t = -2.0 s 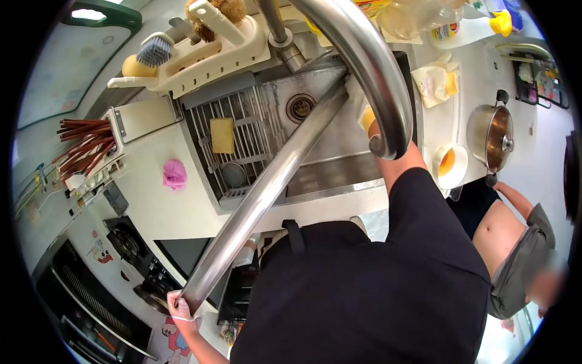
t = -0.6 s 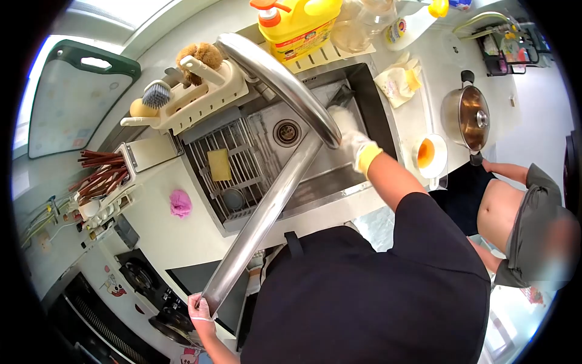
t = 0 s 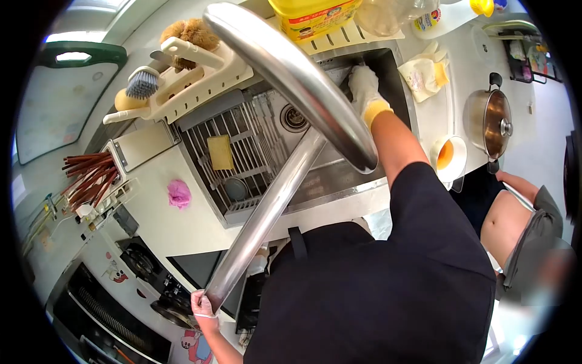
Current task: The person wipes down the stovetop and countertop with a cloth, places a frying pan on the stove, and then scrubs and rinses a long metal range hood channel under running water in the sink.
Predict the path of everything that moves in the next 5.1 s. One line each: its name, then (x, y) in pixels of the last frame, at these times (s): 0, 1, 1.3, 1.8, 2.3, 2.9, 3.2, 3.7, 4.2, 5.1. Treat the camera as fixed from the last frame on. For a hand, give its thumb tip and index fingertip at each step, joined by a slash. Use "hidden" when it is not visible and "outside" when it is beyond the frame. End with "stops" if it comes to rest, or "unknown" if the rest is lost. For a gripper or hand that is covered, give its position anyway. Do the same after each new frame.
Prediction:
long metal range hood channel: (276, 196) (276, 199) (284, 203) (270, 225) (263, 220) (234, 257) (226, 281) (221, 290) (256, 238) (257, 181)
small beige scouring pad: hidden hidden (368, 140) (280, 218) (272, 214) (261, 207) (198, 296) (194, 308) (231, 264) hidden
left hand: (206, 292)/(207, 293) (206, 292)/(207, 293) (199, 299)/(201, 298) (199, 301)/(196, 299) (202, 298)/(203, 296) (174, 302)/(185, 296) (160, 314)/(177, 298) (153, 318)/(174, 299) (164, 309)/(179, 292) (174, 254)/(183, 249)
right hand: (356, 73)/(356, 73) (359, 65)/(357, 66) (363, 105)/(361, 101) (286, 217)/(288, 213) (324, 115)/(327, 113) (260, 209)/(262, 204) (204, 295)/(200, 291) (202, 307)/(195, 306) (243, 266)/(233, 262) (327, 97)/(306, 69)

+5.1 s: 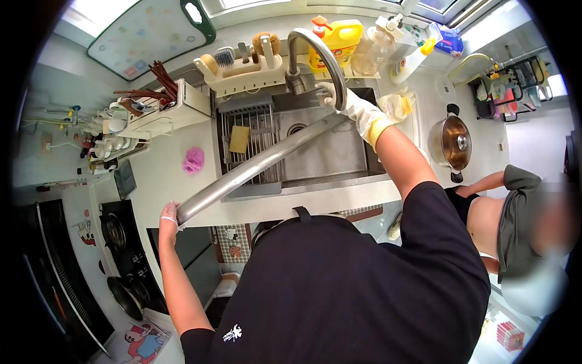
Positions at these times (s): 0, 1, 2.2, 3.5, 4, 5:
long metal range hood channel: (264, 161) (286, 182) (273, 175) (276, 173) (273, 174) (266, 181)
small beige scouring pad: hidden hidden (330, 140) hidden (329, 141) (326, 152)
left hand: (172, 199)/(179, 203) (209, 244)/(215, 250) (185, 231)/(182, 227) (189, 235)/(186, 230) (184, 237)/(180, 232) (170, 232)/(183, 215)
right hand: (327, 100)/(318, 83) (344, 157)/(341, 152) (331, 132)/(329, 125) (337, 136)/(332, 134) (329, 137)/(325, 130) (327, 132)/(323, 125)

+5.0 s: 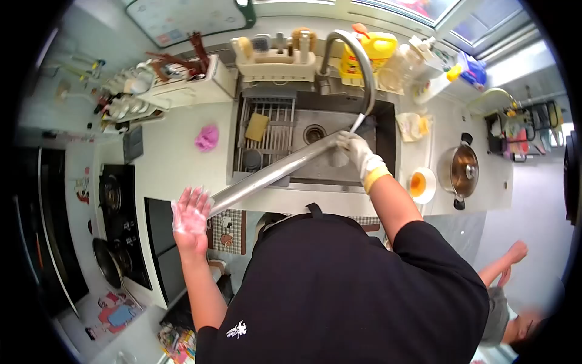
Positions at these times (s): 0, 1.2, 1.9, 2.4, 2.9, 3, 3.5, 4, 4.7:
long metal range hood channel: (280, 169) (293, 160) (281, 167) (258, 181) (274, 174) (272, 174) (271, 175) (253, 177) (279, 166)
small beige scouring pad: (339, 157) hidden hidden hidden hidden hidden (305, 135) (292, 137) (274, 138)
left hand: (173, 200)/(190, 186) (183, 192)/(192, 184) (175, 204)/(177, 198) (183, 210)/(182, 209) (188, 206)/(192, 204) (188, 206)/(192, 203) (186, 208)/(194, 205) (182, 204)/(188, 201) (188, 201)/(196, 204)
right hand: (344, 137)/(341, 129) (350, 139)/(345, 137) (338, 144)/(336, 142) (341, 144)/(338, 140) (336, 136)/(331, 133) (338, 136)/(334, 133) (308, 124)/(302, 124) (271, 126)/(268, 112) (350, 143)/(348, 144)

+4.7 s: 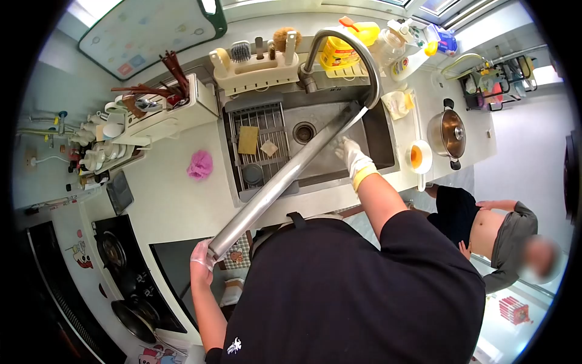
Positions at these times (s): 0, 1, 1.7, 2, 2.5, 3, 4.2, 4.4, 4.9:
long metal range hood channel: (286, 176) (285, 193) (279, 194) (280, 194) (278, 201) (271, 195) (259, 198) (265, 201) (268, 190)
left hand: (205, 239)/(213, 238) (192, 273)/(198, 271) (182, 273)/(189, 270) (187, 265)/(194, 262) (198, 267)/(205, 263) (162, 257)/(168, 250) (149, 238)/(159, 241) (152, 241)/(165, 247) (139, 224)/(153, 231)
right hand: (343, 133)/(340, 134) (334, 137)/(339, 132) (323, 148)/(322, 138) (316, 136)/(318, 125) (275, 118)/(281, 101) (334, 135)/(340, 137) (337, 170)/(338, 166) (336, 149)/(336, 150) (345, 148)/(339, 152)

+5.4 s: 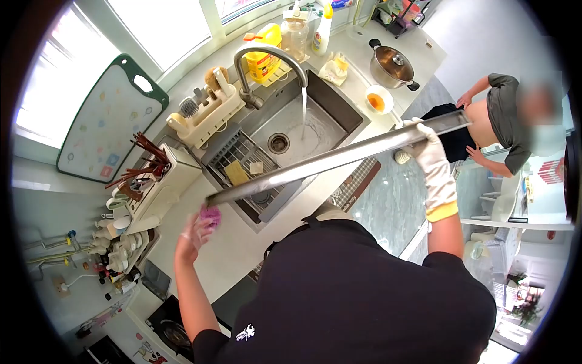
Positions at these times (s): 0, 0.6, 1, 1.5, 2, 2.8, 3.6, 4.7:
long metal range hood channel: (336, 157) (384, 135) (369, 143) (360, 145) (354, 145) (360, 139) (369, 122) (357, 125)
white bowl with orange liquid: (378, 100) (378, 100) (378, 100) (378, 100) (378, 100) (379, 100) (375, 96) (354, 58)
left hand: (190, 214)/(201, 211) (278, 187)/(280, 186) (303, 183)/(302, 184) (315, 183)/(314, 184) (319, 161)/(319, 163) (370, 90)/(354, 91) (363, 88)/(362, 90) (341, 61)/(334, 63)
right hand: (422, 125)/(416, 118) (457, 139)/(455, 132) (417, 154)/(420, 142) (402, 146)/(402, 136) (389, 138)/(390, 136) (408, 133)/(403, 133) (408, 119)/(402, 118) (404, 113)/(400, 111)

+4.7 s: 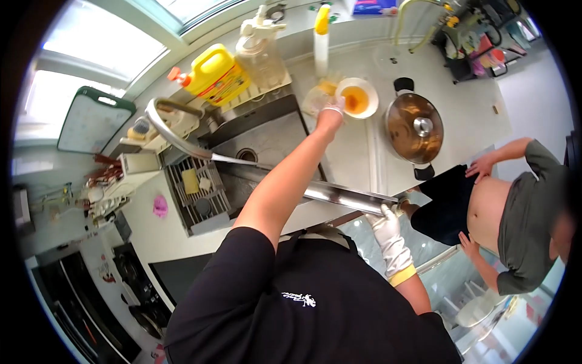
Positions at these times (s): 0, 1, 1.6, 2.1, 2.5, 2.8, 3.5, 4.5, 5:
long metal range hood channel: (314, 190) (295, 152) (274, 155) (283, 154) (293, 156) (290, 159) (304, 192) (188, 275) (166, 262)
metal faucet lever: (219, 126) (219, 126) (219, 126) (219, 126) (219, 126) (219, 126) (219, 126) (188, 149) (128, 199)
left hand: (337, 96)/(333, 94) (223, 211)/(231, 209) (219, 211)/(225, 208) (219, 200)/(217, 189) (217, 200)/(216, 189) (217, 204)/(214, 191) (223, 184)/(220, 168) (229, 132)/(228, 117) (210, 190)/(215, 180)
right hand: (384, 203)/(383, 197) (381, 144)/(379, 143) (321, 143)/(315, 132) (335, 140)/(332, 127) (372, 137)/(365, 126) (392, 148)/(386, 133) (419, 230)/(430, 205) (171, 314)/(147, 269) (167, 248)/(160, 230)

